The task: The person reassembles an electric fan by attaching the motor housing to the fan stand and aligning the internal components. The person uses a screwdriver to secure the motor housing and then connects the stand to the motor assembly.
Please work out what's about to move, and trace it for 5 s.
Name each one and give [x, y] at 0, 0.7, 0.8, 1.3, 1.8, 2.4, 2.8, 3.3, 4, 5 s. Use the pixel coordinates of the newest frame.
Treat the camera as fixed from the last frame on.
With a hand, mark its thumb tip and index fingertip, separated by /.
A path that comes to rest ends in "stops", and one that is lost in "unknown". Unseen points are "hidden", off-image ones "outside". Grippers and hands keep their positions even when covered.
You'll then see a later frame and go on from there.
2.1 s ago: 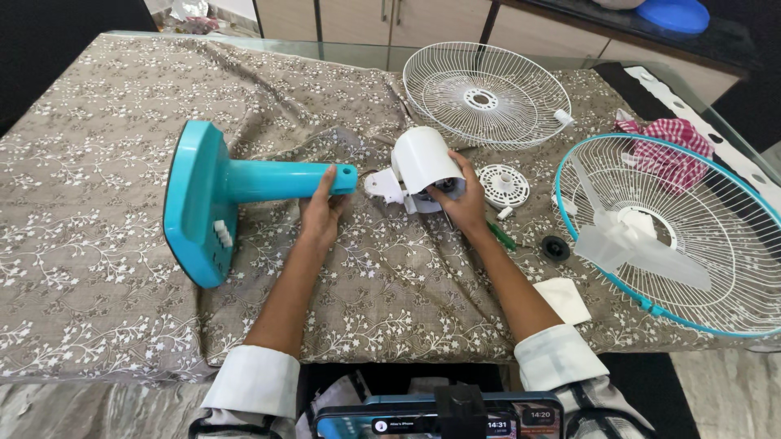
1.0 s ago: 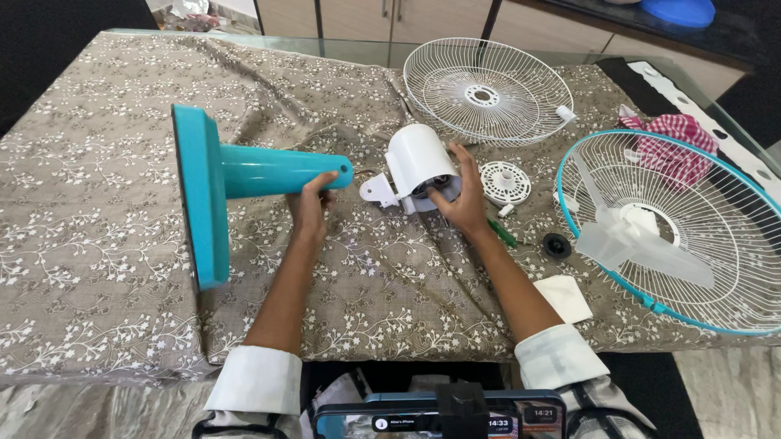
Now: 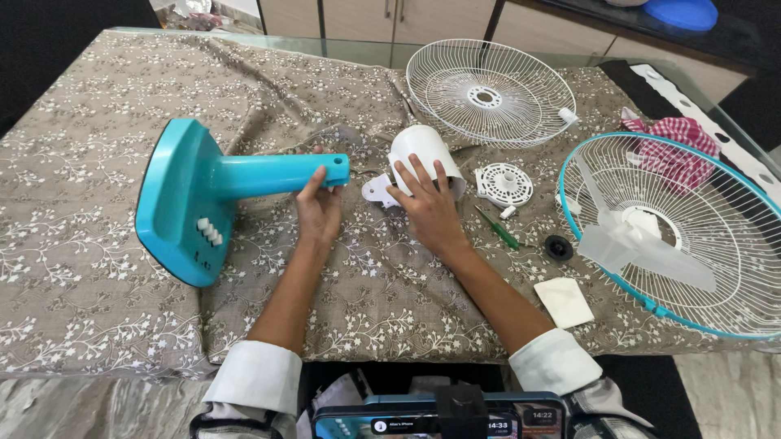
teal fan stand with base: [214, 187] [210, 152] [208, 149] [236, 152] [232, 149] [237, 149] [231, 147] [234, 142] [241, 139] [246, 133]
white fan motor housing: [421, 165] [421, 161] [419, 162] [419, 161] [421, 160] [431, 159] [432, 158] [429, 156] [443, 159] [451, 159]
left hand: [324, 171]/[304, 155] [294, 170]/[303, 167] [296, 170]/[303, 168] [326, 162]/[320, 171] [313, 162]/[313, 168] [328, 170]/[298, 168] [329, 167]/[291, 167] [331, 169]/[291, 169] [336, 170]/[295, 169] [339, 169]/[315, 164]
right hand: [413, 203]/[388, 189] [407, 208]/[389, 182] [407, 208]/[389, 182] [397, 204]/[386, 183] [398, 204]/[387, 185] [405, 192]/[402, 170] [402, 199]/[412, 161] [417, 210]/[423, 160] [442, 176]/[467, 145] [461, 168]/[486, 143]

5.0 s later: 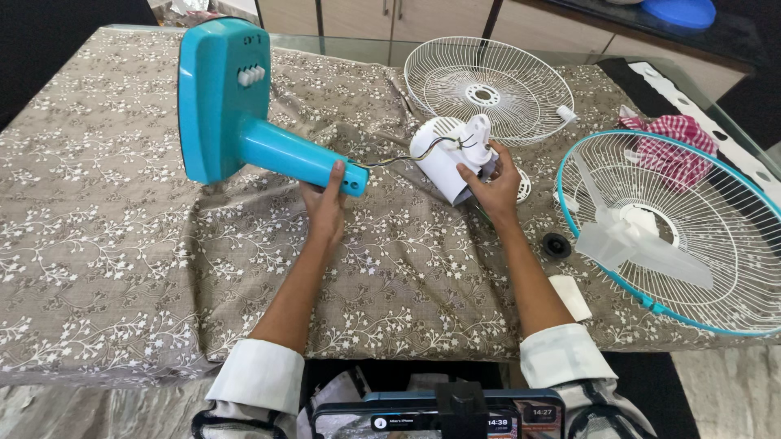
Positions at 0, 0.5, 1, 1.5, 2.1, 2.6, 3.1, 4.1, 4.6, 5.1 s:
teal fan stand with base: [244, 130] [228, 133] [225, 129] [225, 129] [248, 124] [245, 128] [273, 134] [265, 140] [276, 138] [277, 135]
white fan motor housing: [450, 157] [450, 157] [447, 160] [450, 166] [439, 184] [428, 223] [423, 213] [419, 204] [423, 199] [424, 197]
left hand: [338, 167]/[314, 162] [342, 172]/[323, 155] [341, 171]/[324, 155] [334, 169]/[317, 155] [325, 170]/[308, 160] [328, 168]/[321, 162] [347, 170]/[334, 165] [341, 167]/[354, 168] [351, 173]/[364, 176] [351, 171]/[356, 173]
right hand: [460, 167]/[485, 142] [459, 168]/[484, 141] [458, 173]/[479, 145] [469, 177]/[487, 141] [471, 191]/[478, 148] [457, 207]/[445, 182] [449, 182]/[450, 168] [464, 202]/[453, 180] [462, 165]/[480, 169] [456, 162]/[448, 169]

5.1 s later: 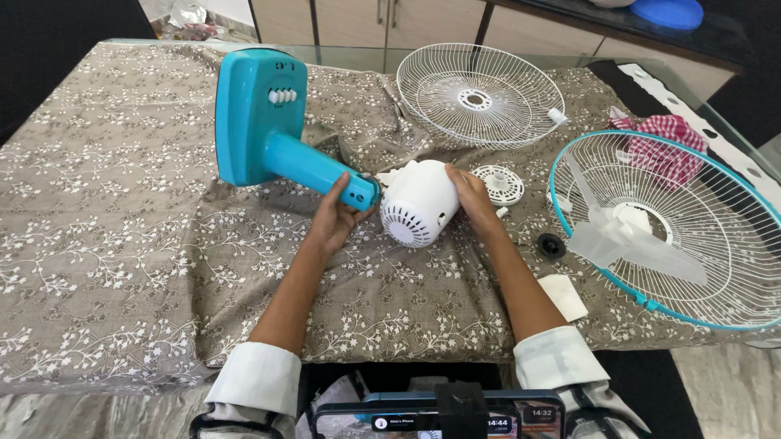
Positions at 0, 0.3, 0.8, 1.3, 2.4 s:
teal fan stand with base: [273, 144] [269, 143] [275, 134] [253, 152] [245, 155]
white fan motor housing: [420, 202] [428, 197] [429, 197] [435, 194] [436, 182]
left hand: [347, 177]/[352, 180] [338, 173]/[340, 176] [329, 176]/[331, 174] [344, 183]/[333, 172] [344, 180]/[322, 170]
right hand: [450, 167]/[443, 174] [462, 158]/[452, 172] [457, 162]/[461, 172] [449, 174]/[459, 167] [391, 194]/[392, 176]

